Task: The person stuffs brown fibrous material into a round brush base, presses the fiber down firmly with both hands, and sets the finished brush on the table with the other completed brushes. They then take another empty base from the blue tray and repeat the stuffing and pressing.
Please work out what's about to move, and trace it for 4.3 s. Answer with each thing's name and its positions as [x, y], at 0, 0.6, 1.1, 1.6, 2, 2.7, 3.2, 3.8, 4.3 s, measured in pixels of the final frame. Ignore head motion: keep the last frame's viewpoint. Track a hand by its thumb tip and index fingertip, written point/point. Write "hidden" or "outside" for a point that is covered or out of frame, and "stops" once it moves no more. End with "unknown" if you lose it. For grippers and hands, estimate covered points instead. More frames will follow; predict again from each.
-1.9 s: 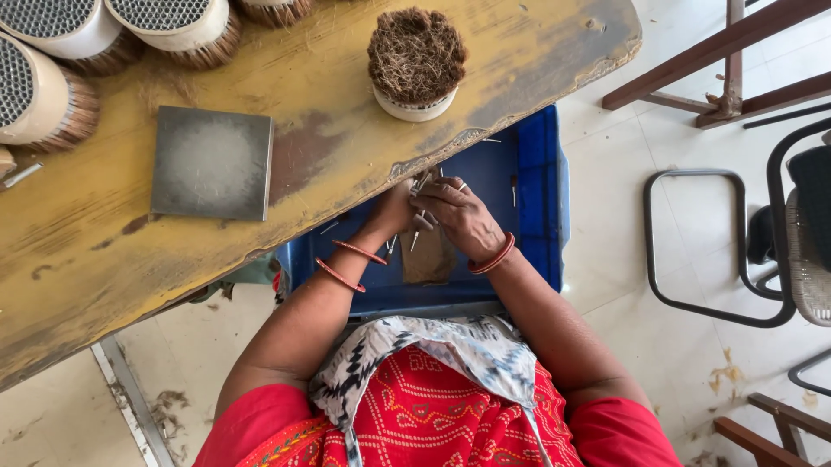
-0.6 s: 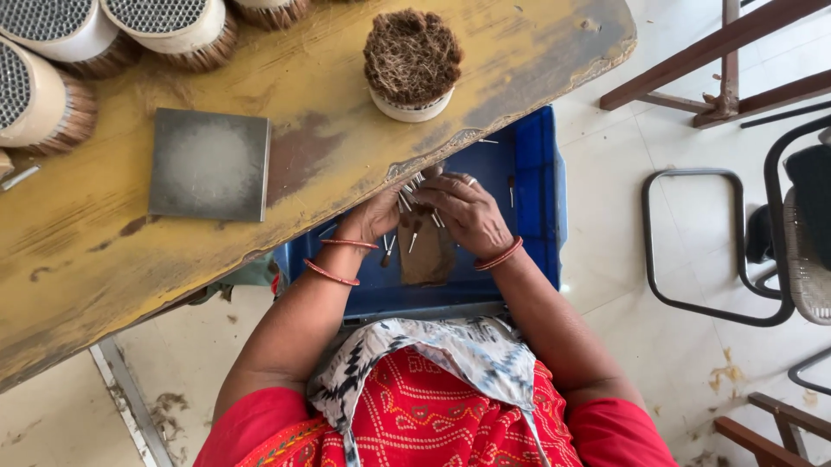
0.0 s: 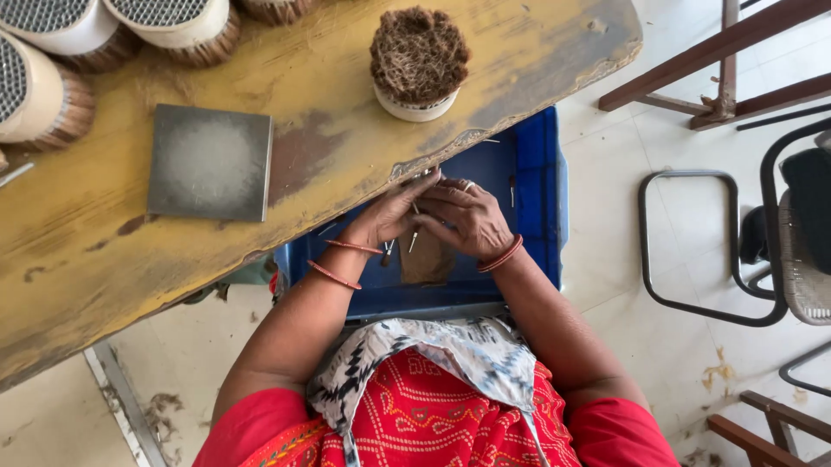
left hand: [434, 171]/[445, 168] [428, 183]/[435, 168] [442, 200]/[439, 179] [439, 201]/[437, 180] [430, 190]/[431, 169] [431, 190]/[435, 170] [429, 189]/[432, 174] [437, 198]/[444, 189] [429, 173]/[438, 169]
right hand: [428, 214]/[423, 198] [443, 194]/[440, 180] [435, 198]/[435, 168] [423, 213]/[428, 168] [439, 201]/[431, 189] [429, 209]/[414, 192] [411, 227]/[418, 173] [428, 203]/[426, 179] [440, 192]/[440, 181]

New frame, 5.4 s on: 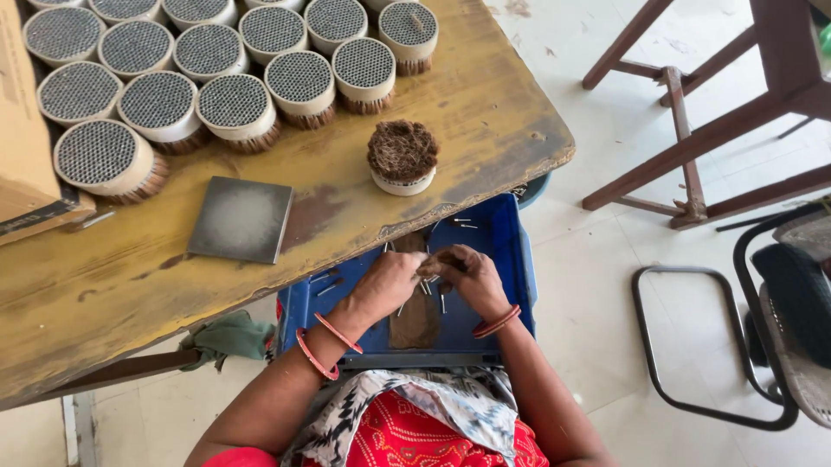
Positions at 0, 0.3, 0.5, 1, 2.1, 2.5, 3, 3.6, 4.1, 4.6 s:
round white base filled with brown bristles: [403, 157] [403, 157] [403, 157] [403, 157] [419, 157] [420, 160] [419, 161] [426, 163] [405, 135] [410, 150]
bunch of brown bristle tufts in silver tubes: [434, 266] [493, 221] [506, 168] [436, 138] stops
small bunch of bristle tufts in silver tubes: [454, 263] [447, 278] [440, 288] [440, 244] hidden hidden hidden hidden hidden hidden
left hand: [435, 277]/[435, 260] [493, 202]/[482, 204] [515, 162]/[494, 144] [420, 214]/[390, 93] [432, 204]/[423, 94] [435, 208]/[431, 98] [439, 207]/[428, 91] [438, 202]/[415, 78] [430, 176]/[368, 73] [428, 189]/[383, 69]
right hand: [435, 267]/[432, 260] [441, 273]/[440, 267] [439, 285]/[439, 280] [443, 244]/[440, 235] [427, 180]/[418, 170] [433, 177]/[425, 171] [435, 167]/[422, 157] [400, 199]/[419, 117] [482, 143]/[464, 101] [394, 201]/[408, 114]

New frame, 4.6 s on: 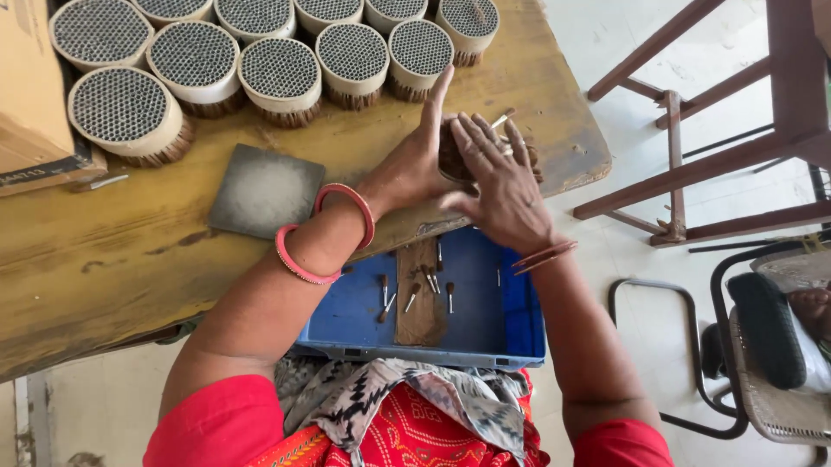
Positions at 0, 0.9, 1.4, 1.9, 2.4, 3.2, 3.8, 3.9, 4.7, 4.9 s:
round white base filled with brown bristles: [464, 152] [465, 155] [454, 138] [455, 133] [459, 144] [459, 144] [459, 144] [466, 146] [467, 158] [470, 162]
few bristle tufts in silver tubes: hidden hidden [519, 164] [516, 170] [522, 160] [476, 142] hidden hidden hidden hidden
left hand: [473, 193]/[446, 62] [473, 196]/[455, 74] [468, 186]/[442, 62] [476, 170]/[444, 60] [474, 150]/[462, 89] [471, 143]/[475, 130] [474, 153]/[455, 85] [482, 187]/[456, 83] [471, 203]/[485, 110] [471, 211]/[490, 107]
right hand: [446, 204]/[465, 114] [470, 183]/[496, 112] [528, 166]/[529, 156] [527, 179]/[529, 163] [532, 161]/[529, 155] [501, 146]/[503, 137] [500, 182]/[491, 179] [496, 190]/[488, 187] [489, 187]/[471, 177] [482, 190]/[466, 181]

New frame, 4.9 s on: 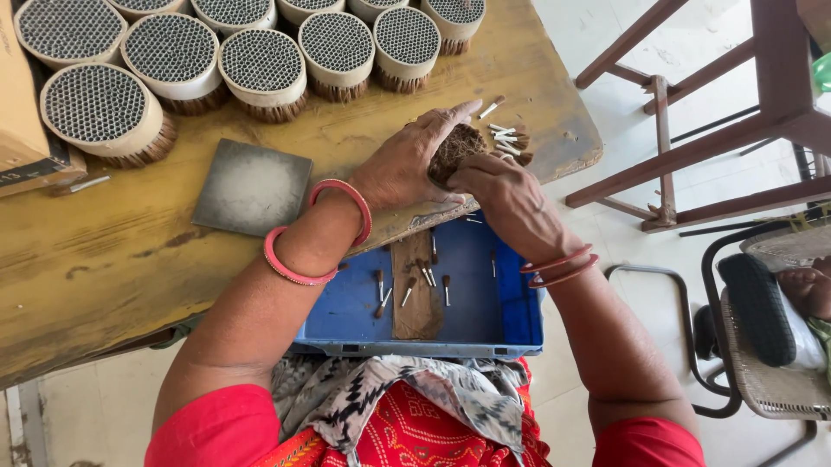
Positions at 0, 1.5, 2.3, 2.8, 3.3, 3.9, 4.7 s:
round white base filled with brown bristles: [457, 157] [436, 156] [442, 169] [436, 189] [432, 170] stops
left hand: [461, 206]/[476, 99] [425, 194]/[426, 126] [449, 205]/[417, 113] [472, 187]/[457, 172] [250, 90]/[262, 150] outside [251, 258]/[139, 227]
right hand: [471, 185]/[454, 176] [442, 203]/[447, 113] [446, 209]/[466, 131] [414, 223]/[456, 124] [438, 207]/[483, 134] [478, 271]/[480, 246] [472, 273]/[468, 256]

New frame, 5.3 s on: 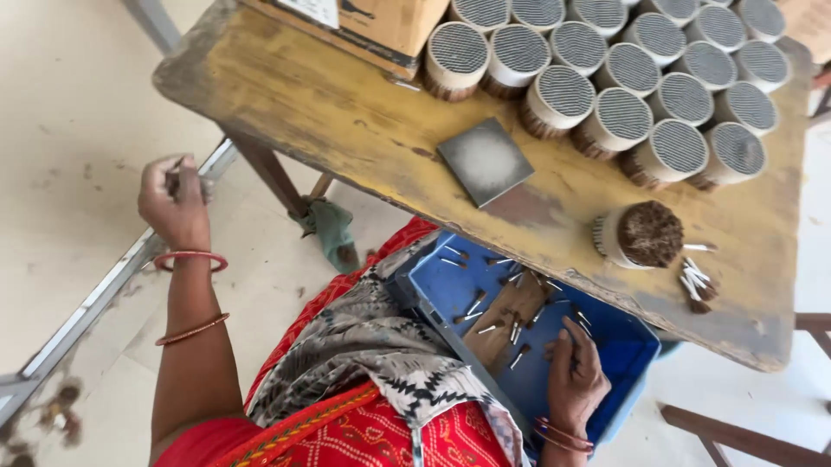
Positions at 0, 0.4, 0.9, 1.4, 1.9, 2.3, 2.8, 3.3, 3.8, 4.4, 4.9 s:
round white base filled with brown bristles: [640, 236] [640, 236] [640, 236] [640, 236] [640, 236] [640, 236] [640, 236] [640, 236] [640, 236] [664, 234] [673, 257]
square gray metal plate: [484, 161] [487, 162] [416, 139] [423, 131] [423, 131] [423, 131] [423, 131] [428, 135] [479, 152] stops
left hand: [198, 168]/[196, 166] [533, 212]/[507, 126] [482, 189]/[472, 99] [549, 233]/[556, 140] [560, 200]/[574, 180] [319, 194]/[334, 184] [203, 149]/[188, 141] [464, 180]/[439, 104] [581, 286]/[637, 184] [655, 264]/[704, 214] [646, 286]/[719, 252]
right hand: [567, 334]/[572, 321] [576, 338]/[579, 325] [571, 336]/[575, 321] [569, 332]/[572, 318] [568, 331]/[569, 317] [567, 324]/[565, 312] [559, 320]/[561, 309] [558, 331]/[560, 318] [554, 324]/[556, 316] [604, 332]/[612, 320] [665, 289]/[694, 257]

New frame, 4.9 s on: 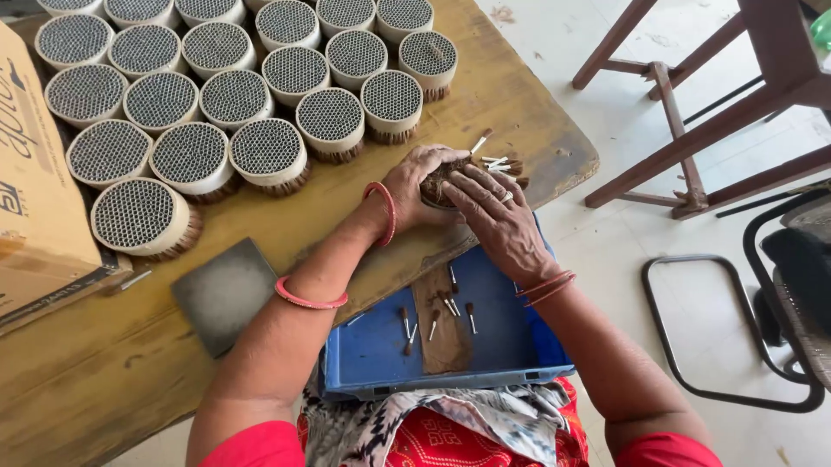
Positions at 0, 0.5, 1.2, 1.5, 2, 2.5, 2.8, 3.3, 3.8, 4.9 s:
round white base filled with brown bristles: [448, 182] [435, 177] [435, 180] [433, 186] [424, 172] [430, 170] [429, 169] [431, 182] stops
bunch of brown bristle tufts in silver tubes: [505, 169] [505, 169] [505, 169] [505, 169] [505, 169] [494, 169] [485, 154] stops
few bristle tufts in silver tubes: hidden hidden hidden hidden [496, 182] [497, 179] [496, 180] [480, 161] [452, 170] hidden
left hand: [457, 219]/[464, 152] [458, 215]/[431, 120] [455, 217]/[395, 113] [454, 212]/[406, 113] [446, 214]/[393, 113] [450, 203]/[406, 113] [452, 200]/[408, 110] [447, 184]/[424, 128] [441, 184]/[439, 170] [442, 226]/[446, 145]
right hand: [461, 218]/[447, 185] [462, 209]/[439, 180] [443, 199]/[458, 119] [414, 233]/[415, 162] [547, 118]/[540, 116] [500, 187]/[494, 170] [501, 188]/[501, 174] [490, 172]/[489, 168] [456, 178]/[450, 165] [450, 209]/[428, 204]

